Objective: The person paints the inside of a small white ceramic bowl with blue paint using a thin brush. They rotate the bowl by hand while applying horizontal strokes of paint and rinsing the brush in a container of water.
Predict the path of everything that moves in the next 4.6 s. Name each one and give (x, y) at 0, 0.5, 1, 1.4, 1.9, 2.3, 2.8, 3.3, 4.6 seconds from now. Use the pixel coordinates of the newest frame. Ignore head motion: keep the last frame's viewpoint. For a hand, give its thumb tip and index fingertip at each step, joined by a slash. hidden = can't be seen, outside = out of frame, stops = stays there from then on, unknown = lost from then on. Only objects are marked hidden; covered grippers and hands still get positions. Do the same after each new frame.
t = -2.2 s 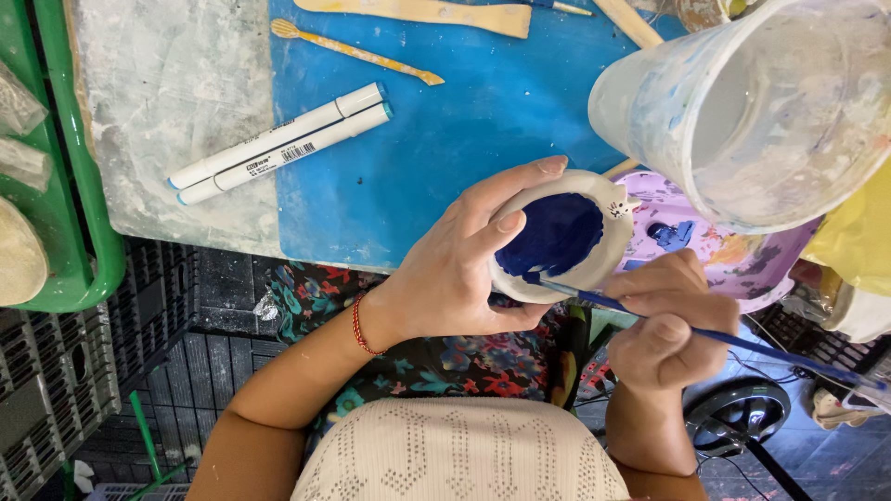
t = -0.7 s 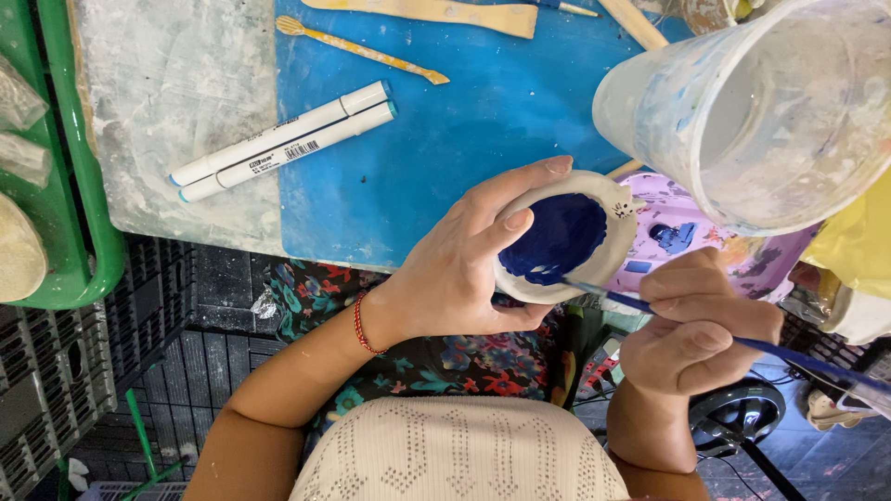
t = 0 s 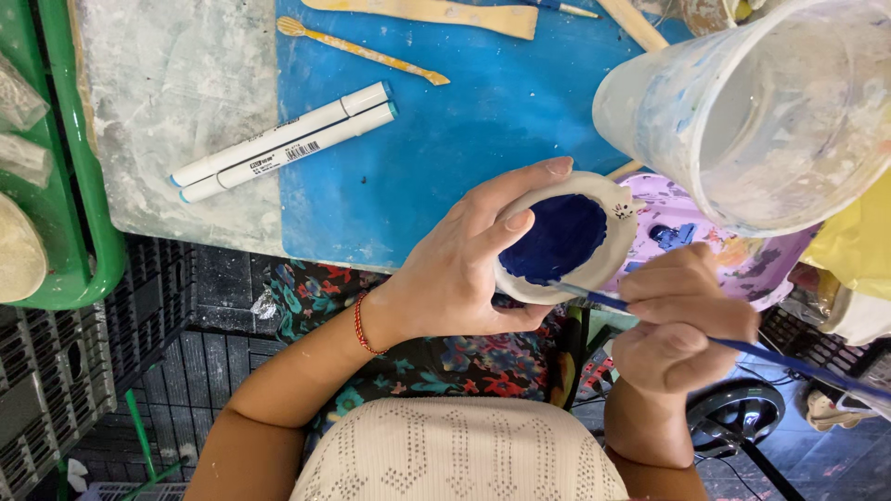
thin blue paintbrush: (724, 342) (723, 331) (719, 332) (712, 330) (715, 343) (713, 338) (722, 358) (701, 346) (726, 364)
right hand: (687, 329)/(673, 289) (679, 320)/(669, 288) (693, 328)/(677, 290) (689, 330)/(668, 291) (669, 321)/(657, 288) (672, 321)/(660, 288) (695, 357)/(682, 306) (659, 335)/(648, 295) (756, 400)/(739, 346)

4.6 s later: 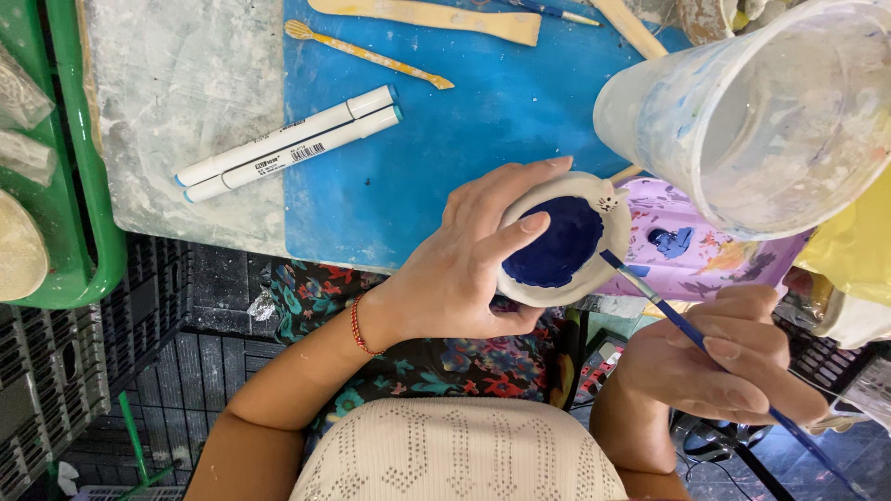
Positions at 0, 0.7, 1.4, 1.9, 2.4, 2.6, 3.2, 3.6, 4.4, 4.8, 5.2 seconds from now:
thin blue paintbrush: (727, 366) (648, 408) (757, 395) (793, 344) (736, 364) (661, 386) (625, 397) (629, 387) (680, 396) (698, 324) (674, 304)
left hand: (547, 315)/(539, 223) (566, 309)/(545, 215) (555, 310)/(556, 224) (553, 312)/(568, 209) (561, 310)/(570, 212) (568, 312)/(579, 205) (567, 308)/(566, 214) (570, 310)/(562, 218) (560, 312)/(558, 220) (557, 317)/(555, 212) (560, 315)/(552, 212)
right hand: (757, 401)/(740, 348) (625, 387)/(639, 363) (788, 436)/(770, 384) (818, 332)/(790, 313) (786, 419)/(767, 383) (679, 428)/(680, 393) (608, 378)/(622, 371) (616, 398)/(634, 381) (711, 429)/(698, 383) (690, 326)/(686, 292) (664, 305)/(669, 272)

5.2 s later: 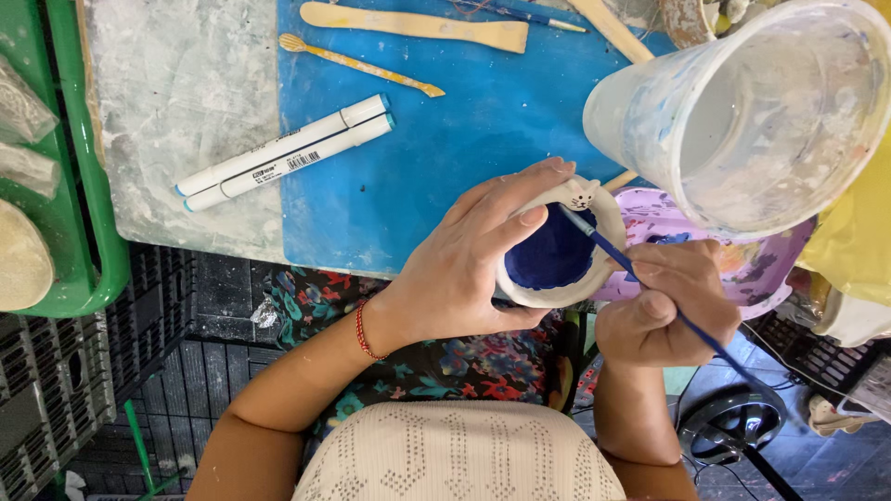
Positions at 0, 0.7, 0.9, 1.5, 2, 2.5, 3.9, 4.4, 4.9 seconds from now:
thin blue paintbrush: (665, 302) (641, 373) (675, 367) (644, 331) (644, 376) (635, 361) (582, 348) (630, 373) (623, 364)
left hand: (555, 316)/(536, 214) (560, 321)/(537, 204) (557, 318)/(533, 213) (557, 313)/(538, 209) (562, 317)/(524, 211) (549, 319)/(550, 193) (555, 319)/(543, 200) stops
right hand: (654, 303)/(661, 270) (631, 371)/(650, 356) (651, 357)/(667, 328) (639, 325)/(652, 298) (642, 365)/(651, 365) (634, 361)/(637, 332) (568, 310)/(572, 314) (618, 329)/(625, 337) (613, 317)/(622, 337)

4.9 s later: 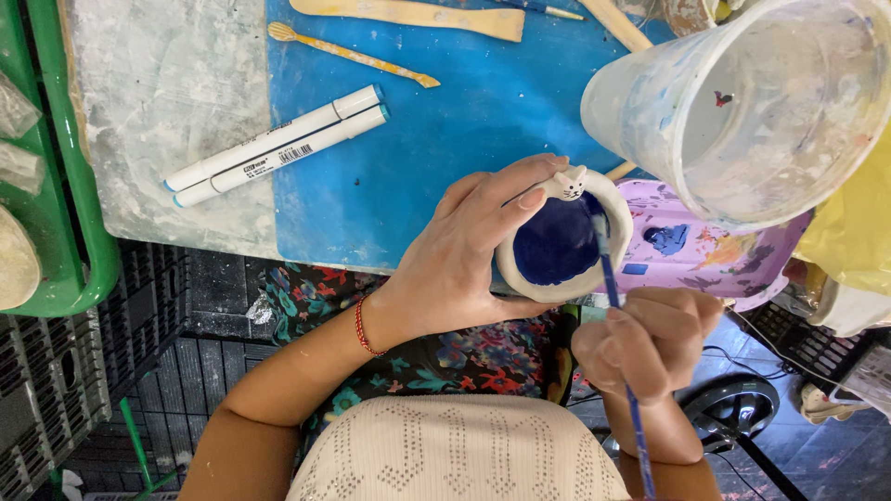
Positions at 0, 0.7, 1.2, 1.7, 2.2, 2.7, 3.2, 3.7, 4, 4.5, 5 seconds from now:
thin blue paintbrush: (624, 355) (753, 361) (738, 371) (755, 368) (752, 357) (763, 358) (671, 354) (611, 338) (599, 337) (653, 339) (653, 313)
left hand: (557, 311)/(548, 186) (546, 307)/(547, 176) (557, 311)/(534, 157) (555, 312)/(541, 154) (556, 313)/(542, 158) (553, 313)/(538, 154) (556, 310)/(521, 163) (553, 313)/(516, 161) stops
right hand: (614, 308)/(623, 328) (783, 369)/(763, 352) (752, 358)/(740, 341) (775, 368)/(756, 348) (776, 360)/(755, 336) (804, 360)/(774, 340) (699, 362)/(687, 338) (600, 328)/(622, 309) (583, 325)/(604, 305) (642, 328)/(635, 306) (651, 312)/(649, 283)

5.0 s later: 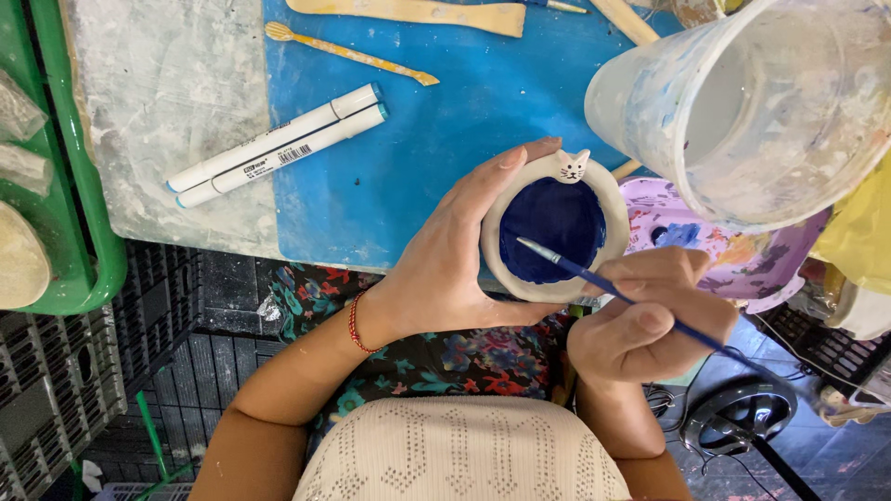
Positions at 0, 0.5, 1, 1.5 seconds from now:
thin blue paintbrush: (661, 315) (677, 269) (681, 292) (656, 314)
right hand: (658, 314)/(657, 283) (653, 258)/(654, 233) (668, 270)/(658, 250) (628, 298)/(628, 274)

